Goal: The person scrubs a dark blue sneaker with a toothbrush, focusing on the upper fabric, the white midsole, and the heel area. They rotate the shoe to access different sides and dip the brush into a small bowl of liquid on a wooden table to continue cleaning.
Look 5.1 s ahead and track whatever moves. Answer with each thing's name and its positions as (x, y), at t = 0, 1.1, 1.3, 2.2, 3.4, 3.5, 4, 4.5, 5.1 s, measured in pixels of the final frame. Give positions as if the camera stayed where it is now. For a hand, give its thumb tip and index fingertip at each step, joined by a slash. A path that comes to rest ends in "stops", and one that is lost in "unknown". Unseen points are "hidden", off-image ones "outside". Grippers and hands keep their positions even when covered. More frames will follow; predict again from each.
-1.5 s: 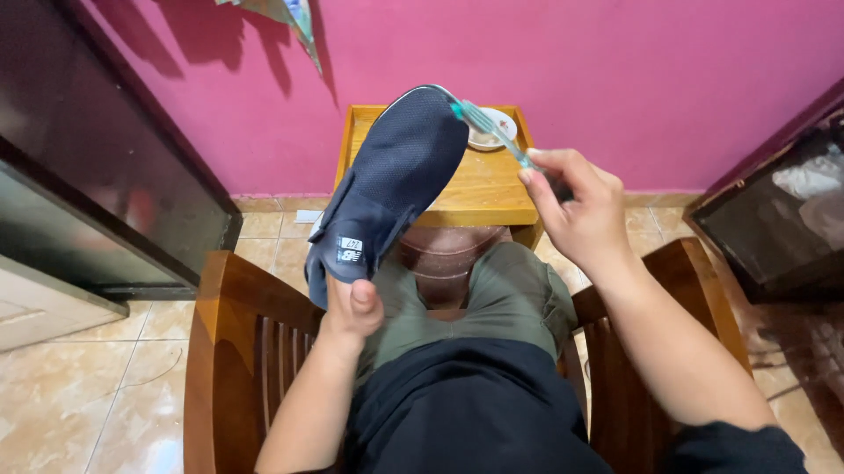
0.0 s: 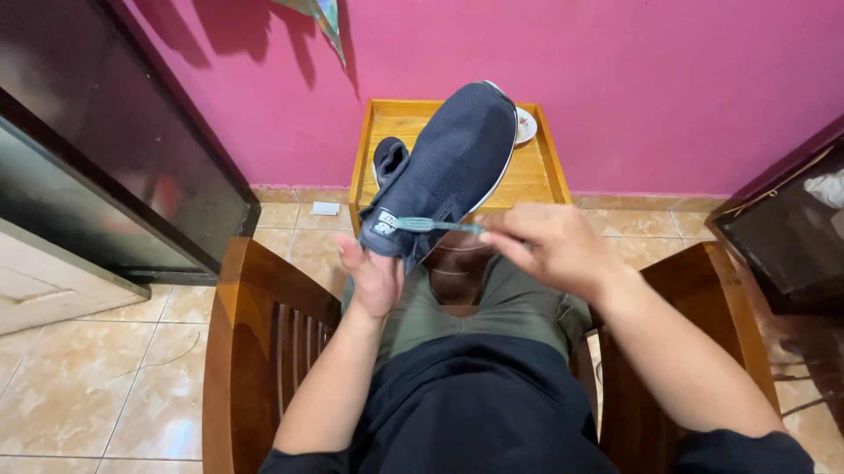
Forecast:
dark blue sneaker with white sole: (442, 171) (468, 157) (471, 159) (416, 176) (460, 169) (456, 170) (496, 166) (462, 179) (467, 214)
teal toothbrush: (448, 226) (526, 138) (549, 117) (486, 238) (524, 188) (528, 183) (557, 180) (557, 183) (508, 240)
left hand: (339, 238)/(408, 176) (395, 188)/(449, 152) (386, 191)/(445, 150) (413, 215)/(395, 184) (446, 206)/(428, 178) (441, 209)/(423, 181) (492, 315)/(464, 242) (463, 295)/(430, 269) (478, 308)/(450, 269)
right hand: (493, 238)/(489, 234) (555, 163)/(554, 157) (560, 155)/(562, 145) (513, 230)/(513, 229) (504, 255)/(498, 186) (504, 251)/(485, 198) (542, 225)/(498, 241) (580, 198)/(553, 216) (550, 235)/(563, 233)

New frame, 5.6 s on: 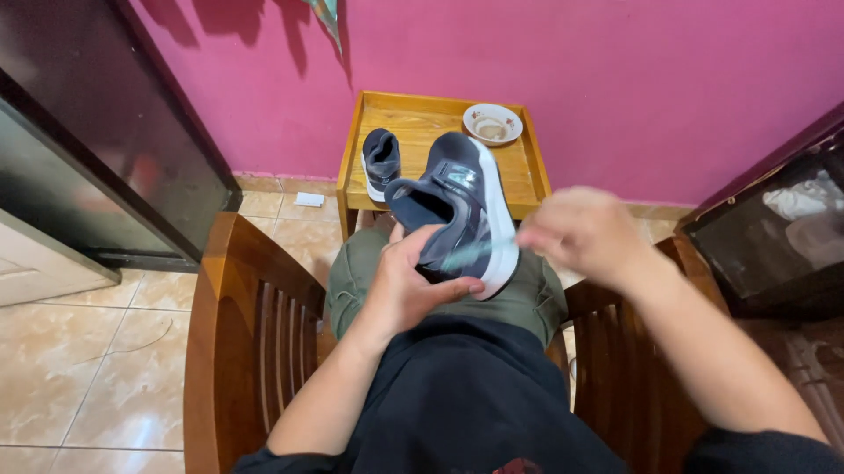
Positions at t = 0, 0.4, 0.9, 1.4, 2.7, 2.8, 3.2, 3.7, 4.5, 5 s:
dark blue sneaker with white sole: (459, 213) (466, 225) (472, 238) (470, 240) (435, 219) (435, 218) (434, 224) (456, 222) (422, 215) (400, 205)
teal toothbrush: (491, 248) (509, 215) (502, 236) (500, 239) (525, 224) (519, 232) (580, 163) (534, 252) (480, 179) (410, 216)
left hand: (483, 290)/(458, 235) (482, 294)/(458, 238) (489, 301)/(466, 232) (480, 291)/(465, 231) (454, 256)/(441, 211) (454, 256)/(440, 212) (455, 244)/(431, 206) (457, 246)/(441, 215) (397, 222)/(426, 212) (379, 219)/(399, 204)
right hand: (515, 237)/(531, 233) (532, 208)/(546, 202) (520, 228)/(538, 210) (515, 230)/(534, 211) (545, 212)/(562, 193) (532, 220)/(552, 201) (562, 193)/(566, 189) (478, 269)/(523, 187) (509, 194)/(494, 171) (435, 229)/(430, 216)

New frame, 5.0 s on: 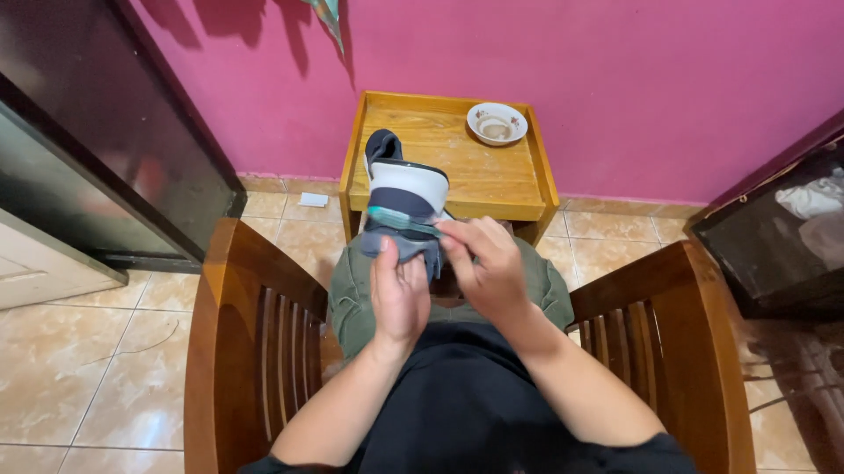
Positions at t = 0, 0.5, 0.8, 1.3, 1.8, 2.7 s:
dark blue sneaker with white sole: (405, 213) (396, 220) (398, 217) (398, 219) (392, 215) (397, 192)
teal toothbrush: (415, 225) (435, 196) (469, 195) (462, 196) (462, 214) (448, 238)
left hand: (383, 229)/(403, 212) (405, 229)/(396, 209) (407, 225)/(397, 206) (424, 242)/(419, 235) (409, 240)/(410, 233) (352, 224)/(384, 191)
right hand: (441, 238)/(436, 224) (453, 209)/(459, 202) (486, 212)/(485, 211) (486, 214)/(487, 207) (479, 230)/(480, 221) (467, 246)/(467, 232)

